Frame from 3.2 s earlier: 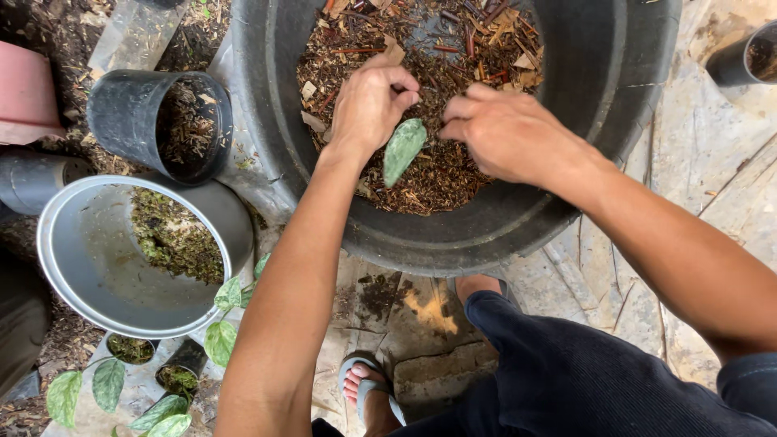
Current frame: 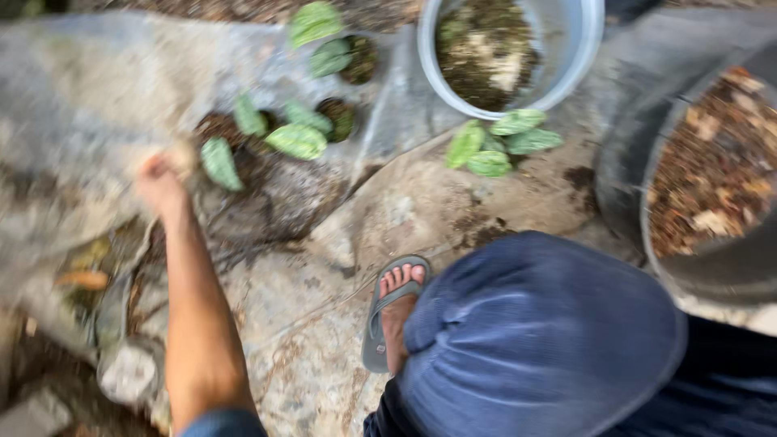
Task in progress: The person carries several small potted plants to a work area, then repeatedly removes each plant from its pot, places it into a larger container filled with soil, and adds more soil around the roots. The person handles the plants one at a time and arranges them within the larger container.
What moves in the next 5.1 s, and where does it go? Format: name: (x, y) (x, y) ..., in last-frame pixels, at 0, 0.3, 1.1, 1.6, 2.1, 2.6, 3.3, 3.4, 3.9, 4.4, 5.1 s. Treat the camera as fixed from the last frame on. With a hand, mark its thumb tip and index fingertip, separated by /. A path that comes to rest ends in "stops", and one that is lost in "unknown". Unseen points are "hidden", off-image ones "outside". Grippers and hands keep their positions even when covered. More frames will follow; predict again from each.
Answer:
small moss pot with two pointed leaves: (334, 119) (334, 119) (346, 137) (338, 155) (341, 151) (339, 154) (342, 156) (332, 157) stops
left hand: (160, 147)/(158, 129) (314, 188)/(307, 173) (342, 166)/(351, 169) (334, 179)/(339, 187) (340, 179)/(329, 165) (343, 179)/(336, 160) (351, 179)/(335, 172) (346, 183)/(324, 171) (384, 168)/(374, 158) (377, 82)/(355, 91) (374, 80)/(366, 86)
right hand: (731, 285)/(733, 267) (745, 257)/(748, 237) (480, 64)/(490, 39) (486, 59)/(498, 34) (341, 147)/(336, 121) (350, 146)/(347, 140) (347, 159)/(350, 130) (376, 135)/(378, 124) (490, 115)/(487, 97) (454, 64)/(451, 49) (386, 79)/(378, 71)

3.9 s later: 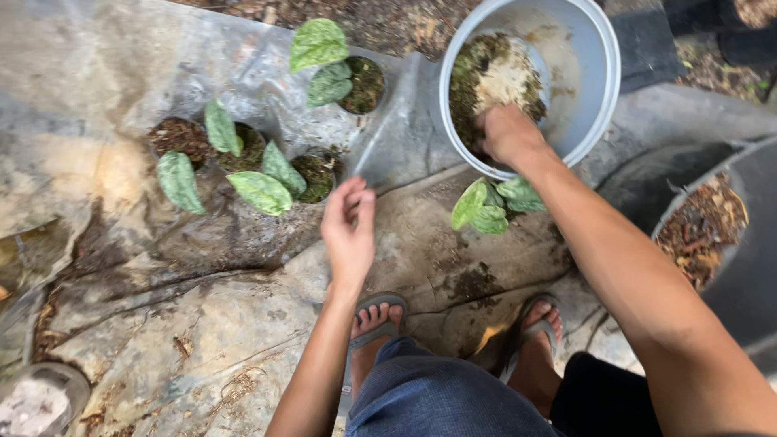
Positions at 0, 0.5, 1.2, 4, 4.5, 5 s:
small moss pot with one leaf: (242, 147) (242, 147) (242, 147) (234, 148) (197, 171) (216, 178)
left hand: (368, 196)/(358, 180) (371, 99)/(345, 103) (369, 96)/(357, 98) (258, 125)/(187, 125) (210, 165)/(161, 161) (246, 164)/(224, 144)
right hand: (479, 146)/(478, 126) (461, 102)/(460, 84) (382, 98)/(375, 88) unknown

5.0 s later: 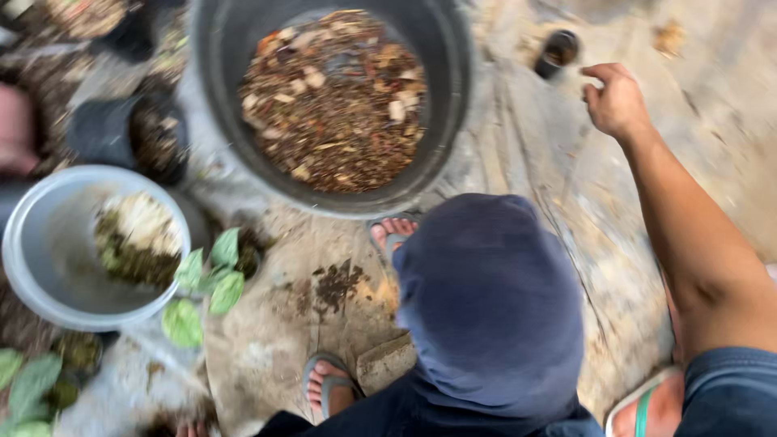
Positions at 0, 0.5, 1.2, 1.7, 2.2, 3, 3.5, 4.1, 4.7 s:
small black plastic pot: (557, 53) outside (354, 117) (346, 114) (336, 111) (336, 111) (336, 111) (355, 116) (356, 112)
left hand: (184, 412)/(166, 420) (250, 410)/(243, 401) (322, 367)/(317, 362) (343, 339)/(339, 336) (345, 350)/(342, 346) (320, 348)/(325, 349) (319, 349)/(323, 349) (327, 351)/(330, 353) (332, 343)/(332, 342)
right hand: (587, 89)/(586, 77) (574, 24)/(571, 12) (361, 114)/(353, 94) (143, 236)/(135, 227) (161, 207)/(156, 199) (342, 184)/(316, 158) (329, 157)/(327, 131) (382, 143)/(369, 110) (368, 121)/(357, 86)

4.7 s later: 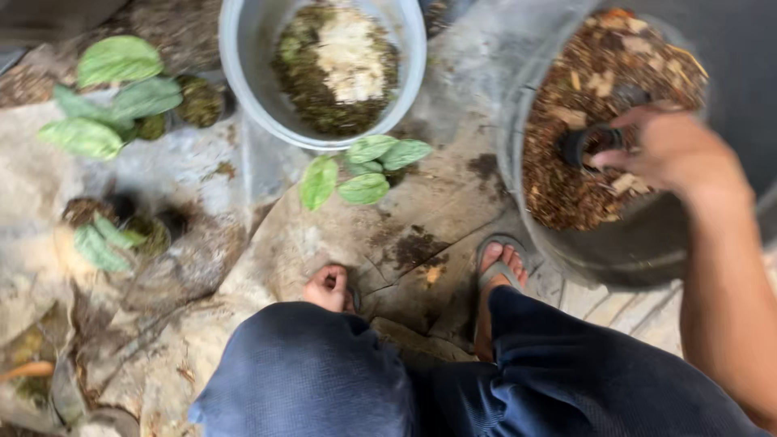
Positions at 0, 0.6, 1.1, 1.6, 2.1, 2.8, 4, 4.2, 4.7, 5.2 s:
small moss pot with leafy vine: (385, 171) (385, 171) (385, 171) (385, 171) (381, 178) (333, 222) (311, 226) (318, 242) (312, 248) (341, 239)
clump of green moss: hidden hidden (383, 49) (624, 139) (580, 152) (600, 150) stops
left hand: (342, 268)/(342, 266) (360, 270)/(358, 271) (357, 269)/(354, 270) (396, 197)/(367, 176) (390, 194)/(363, 177) (380, 190)/(307, 138) (348, 197)/(321, 147) (348, 197)/(322, 150) (348, 197)/(316, 146) (369, 195)/(354, 163)
right hand: (586, 161)/(608, 123) (287, 95)/(263, 52) (378, 73)/(371, 41) (602, 153)/(619, 125) (588, 168)/(585, 157) (421, 216)/(427, 167) (350, 221)/(355, 183) (351, 220)/(352, 188) (343, 226)/(341, 188) (341, 221)/(347, 197)

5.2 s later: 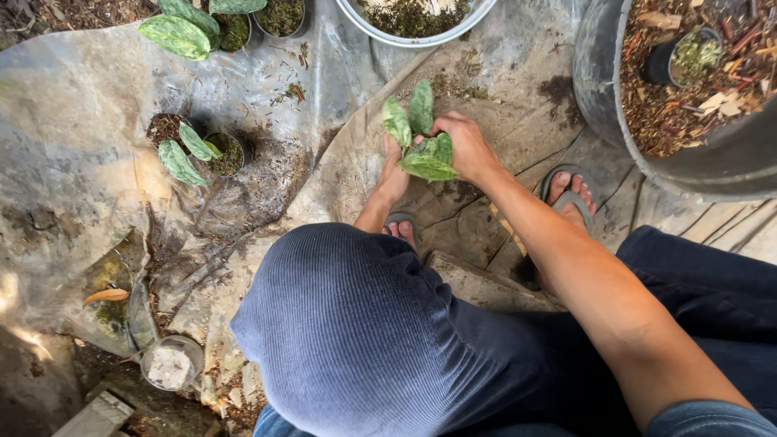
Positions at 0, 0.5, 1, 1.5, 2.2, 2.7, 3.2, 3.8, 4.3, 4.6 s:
small black plastic pot: (688, 59) (688, 59) (688, 59) (688, 59) (688, 59) (688, 59) (688, 59) (688, 59) (672, 66) (670, 71)
small moss pot with leafy vine: (421, 143) (422, 165) (423, 164) (426, 154) (413, 131) (433, 81) stops
two-leaf plant cutting: (436, 151) (439, 179) (439, 177) (466, 151) (558, 99) outside (769, 106) (753, 137) (741, 119) (726, 106)
clump of green moss: (696, 57) (696, 57) (696, 57) (696, 57) (696, 57) (696, 57) (696, 57) (696, 57) (696, 57) (687, 70)
left hand: (436, 118)/(417, 92) (438, 168)/(423, 111) (439, 159)/(427, 106) (448, 178)/(419, 124) (427, 158)/(393, 113) (445, 103)/(408, 61) (279, 175)/(281, 167) (614, 95)/(649, 65) (618, 97)/(656, 58) (631, 111)/(638, 73)
right hand: (407, 145)/(414, 121) (435, 160)/(424, 146) (431, 161)/(421, 142) (443, 160)/(426, 140) (544, 124)/(529, 100) outside (763, 71)/(739, 74) (752, 105)/(733, 101) (725, 101)/(723, 85) (689, 104)/(711, 88)

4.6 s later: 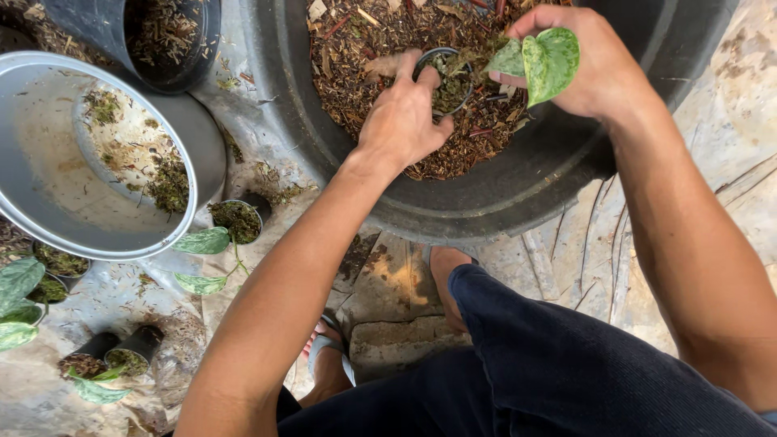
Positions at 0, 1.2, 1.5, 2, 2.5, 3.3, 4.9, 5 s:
two-leaf plant cutting: (538, 63) (554, 38) (530, 47) (492, 55) (493, 75) (473, 102) (76, 105) (38, 165)
clump of green moss: (448, 87) hidden hidden (434, 95) (436, 85) (439, 68) hidden hidden
left hand: (447, 120)/(433, 76) (478, 90)/(443, 75) (478, 89)/(445, 60) (438, 106)/(431, 79) (434, 86)/(422, 74) (440, 69)/(445, 36) outside/(18, 149) outside
right hand: (500, 81)/(516, 49) (505, 56)/(520, 36) (487, 66)/(505, 52) (459, 81)/(478, 75) (473, 95)/(494, 70) (473, 94)/(466, 61) (216, 27)/outside (181, 55)/(150, 24)

